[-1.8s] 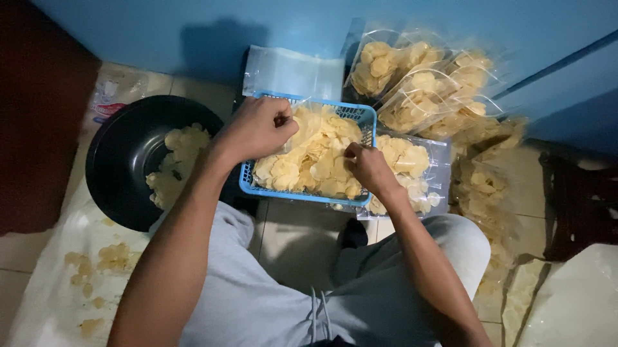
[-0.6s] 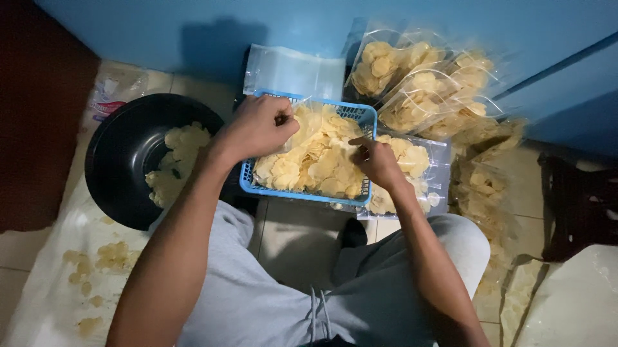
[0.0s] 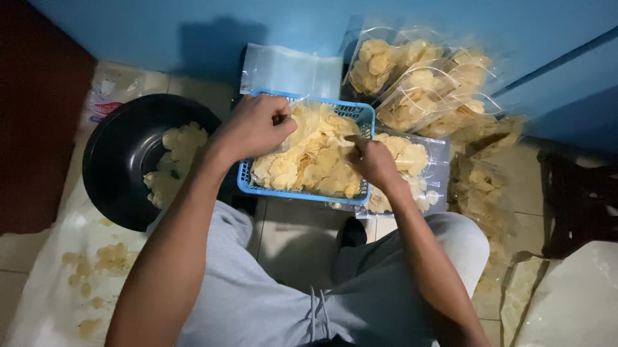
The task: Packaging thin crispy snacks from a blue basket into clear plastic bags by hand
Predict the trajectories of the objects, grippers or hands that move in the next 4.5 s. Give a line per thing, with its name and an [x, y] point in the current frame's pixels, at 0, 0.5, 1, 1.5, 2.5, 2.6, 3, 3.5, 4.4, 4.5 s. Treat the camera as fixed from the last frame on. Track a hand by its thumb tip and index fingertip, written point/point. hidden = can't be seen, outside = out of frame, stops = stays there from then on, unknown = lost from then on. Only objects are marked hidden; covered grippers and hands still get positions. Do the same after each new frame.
clear plastic zip bag: [291, 141] [292, 141] [295, 144] [297, 148] [285, 157] [283, 160] [287, 150] [286, 137] [280, 133] [281, 133]
small stack of yellow chips: hidden [355, 139] [322, 106] [310, 113] hidden hidden hidden hidden hidden hidden
left hand: [290, 119]/[282, 127] [289, 121]/[283, 128] [301, 127]/[292, 132] [301, 125]/[294, 134] [278, 115]/[264, 126] [279, 113]/[263, 129] [280, 114]/[275, 120] [278, 110]/[270, 123] [267, 112]/[260, 123] [266, 112]/[260, 124]
right hand: [350, 159]/[343, 142] [350, 143]/[354, 135] [326, 110]/[331, 98] [316, 122]/[318, 132] [292, 123]/[297, 125] [294, 130]/[297, 129] [344, 115]/[354, 115] [346, 161]/[344, 148] [350, 150]/[343, 148] [343, 158]/[338, 156]

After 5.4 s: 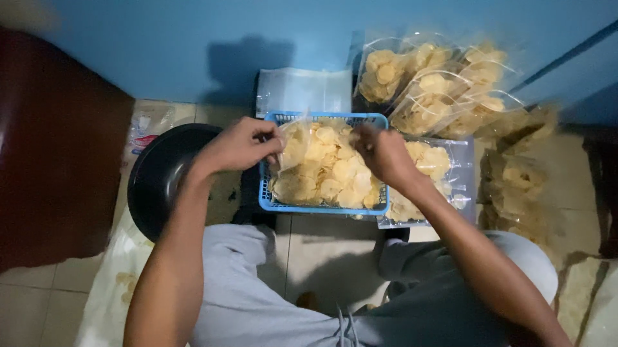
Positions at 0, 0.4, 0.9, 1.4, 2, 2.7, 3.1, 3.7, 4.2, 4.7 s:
small stack of yellow chips: [354, 138] [298, 145] [297, 154] hidden hidden hidden hidden hidden hidden hidden
small stack of yellow chips: hidden hidden hidden hidden hidden hidden hidden [348, 161] [334, 119] [304, 137]
left hand: [283, 143]/[282, 152] [293, 146]/[290, 153] [288, 145]/[286, 152] [283, 143]/[278, 153] [284, 143]/[276, 152] [283, 145]/[277, 156] [284, 144]/[278, 156] [284, 146]/[277, 157] [289, 145]/[286, 151] [296, 149]/[297, 152]
right hand: [355, 144]/[357, 139] [310, 151]/[307, 147] [318, 159]/[302, 146] [361, 151]/[359, 151] [357, 155]/[359, 150] [357, 165]/[352, 161] [349, 177]/[341, 164] [355, 171]/[356, 164] [334, 127]/[343, 107] [320, 139]/[322, 144]

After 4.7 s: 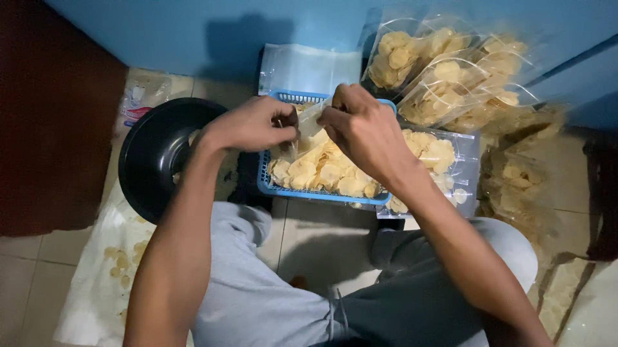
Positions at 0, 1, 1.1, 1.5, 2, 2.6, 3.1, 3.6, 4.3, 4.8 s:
small stack of yellow chips: [313, 118] [309, 133] hidden hidden hidden hidden hidden hidden hidden hidden
left hand: [302, 130]/[302, 134] [302, 137]/[295, 144] [306, 137]/[300, 144] [310, 137]/[304, 145] [306, 137]/[295, 145] [287, 108]/[280, 118] [288, 111]/[284, 121] [293, 104]/[288, 118] [296, 113]/[291, 125] [294, 119]/[288, 131]
right hand: [329, 121]/[331, 126] [329, 143]/[318, 146] [318, 146]/[306, 143] [319, 147]/[309, 140] [317, 149]/[318, 152] [339, 102]/[335, 113] [335, 188]/[339, 139] [337, 148]/[337, 138] [367, 139]/[364, 135] [361, 146]/[361, 140]

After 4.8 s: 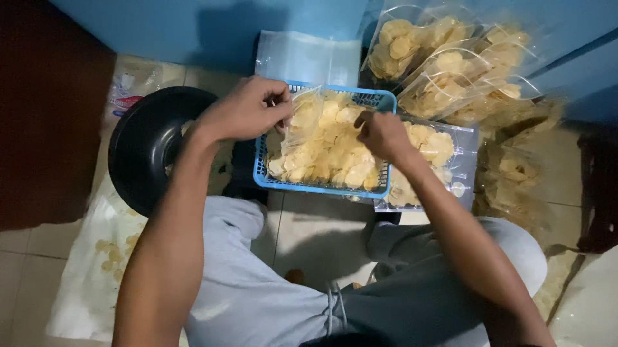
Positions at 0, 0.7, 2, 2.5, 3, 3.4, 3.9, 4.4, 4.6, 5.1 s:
clear plastic zip bag: [297, 128] [298, 129] [297, 128] [296, 128] [298, 128] [299, 127] [304, 132] [305, 136] stops
small stack of yellow chips: hidden hidden hidden hidden [375, 126] [369, 126] [338, 96] [324, 106] [322, 111] hidden
left hand: [293, 111]/[286, 123] [294, 113]/[287, 125] [292, 113]/[288, 124] [292, 112]/[285, 123] [292, 110]/[287, 124] [296, 111]/[287, 123] [302, 123]/[302, 130] [308, 124]/[310, 131] [309, 122]/[321, 123] [316, 123]/[323, 126]
right hand: [360, 139]/[359, 133] [371, 129]/[367, 121] [362, 143]/[361, 138] [368, 153]/[364, 140] [379, 135]/[377, 131] [369, 132]/[377, 132] [351, 91]/[341, 90] [341, 114]/[339, 121] [335, 114]/[338, 120] [330, 121]/[323, 130]

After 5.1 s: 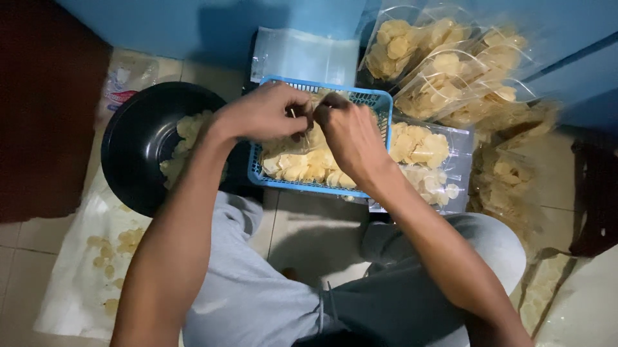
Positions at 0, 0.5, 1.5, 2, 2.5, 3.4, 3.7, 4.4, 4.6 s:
small stack of yellow chips: hidden hidden hidden hidden [370, 125] [350, 86] [315, 117] [310, 127] hidden
left hand: [312, 121]/[319, 124] [304, 112]/[301, 122] [294, 114]/[288, 124] [297, 114]/[291, 123] [297, 113]/[291, 124] [295, 118]/[288, 127] [296, 121]/[290, 127] [306, 119]/[301, 130] [307, 120]/[297, 128]
right hand: [326, 119]/[319, 128] [350, 104]/[330, 98] [360, 134]/[360, 130] [357, 147]/[355, 136] [374, 130]/[376, 130] [356, 91]/[352, 83] [329, 119]/[315, 115] [320, 142]/[318, 146] [322, 140]/[323, 146]

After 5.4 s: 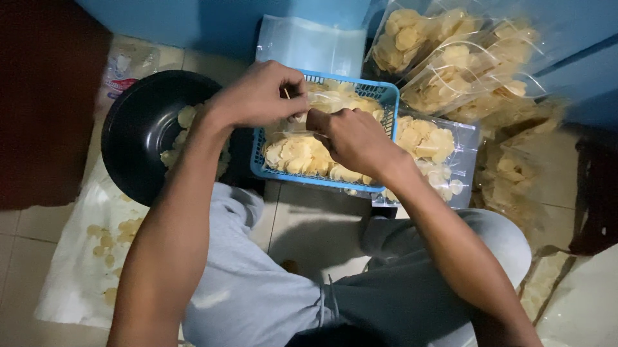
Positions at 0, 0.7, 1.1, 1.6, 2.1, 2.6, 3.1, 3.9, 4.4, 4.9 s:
small stack of yellow chips: hidden hidden hidden hidden hidden [344, 125] [315, 101] [313, 105] hidden hidden
left hand: [302, 104]/[301, 112] [297, 100]/[292, 108] [299, 99]/[291, 110] [299, 102]/[298, 108] [300, 101]/[293, 111] [298, 95]/[297, 97] [298, 93]/[298, 96] [302, 100]/[295, 107] [298, 90]/[299, 96] [289, 89]/[288, 94]
right hand: [325, 135]/[320, 126] [356, 128]/[353, 123] [347, 125]/[352, 117] [337, 137]/[341, 128] [339, 137]/[347, 144] [340, 128]/[337, 126] [325, 96]/[319, 95] [332, 105]/[337, 119] [329, 103]/[314, 89] [346, 177]/[368, 152]

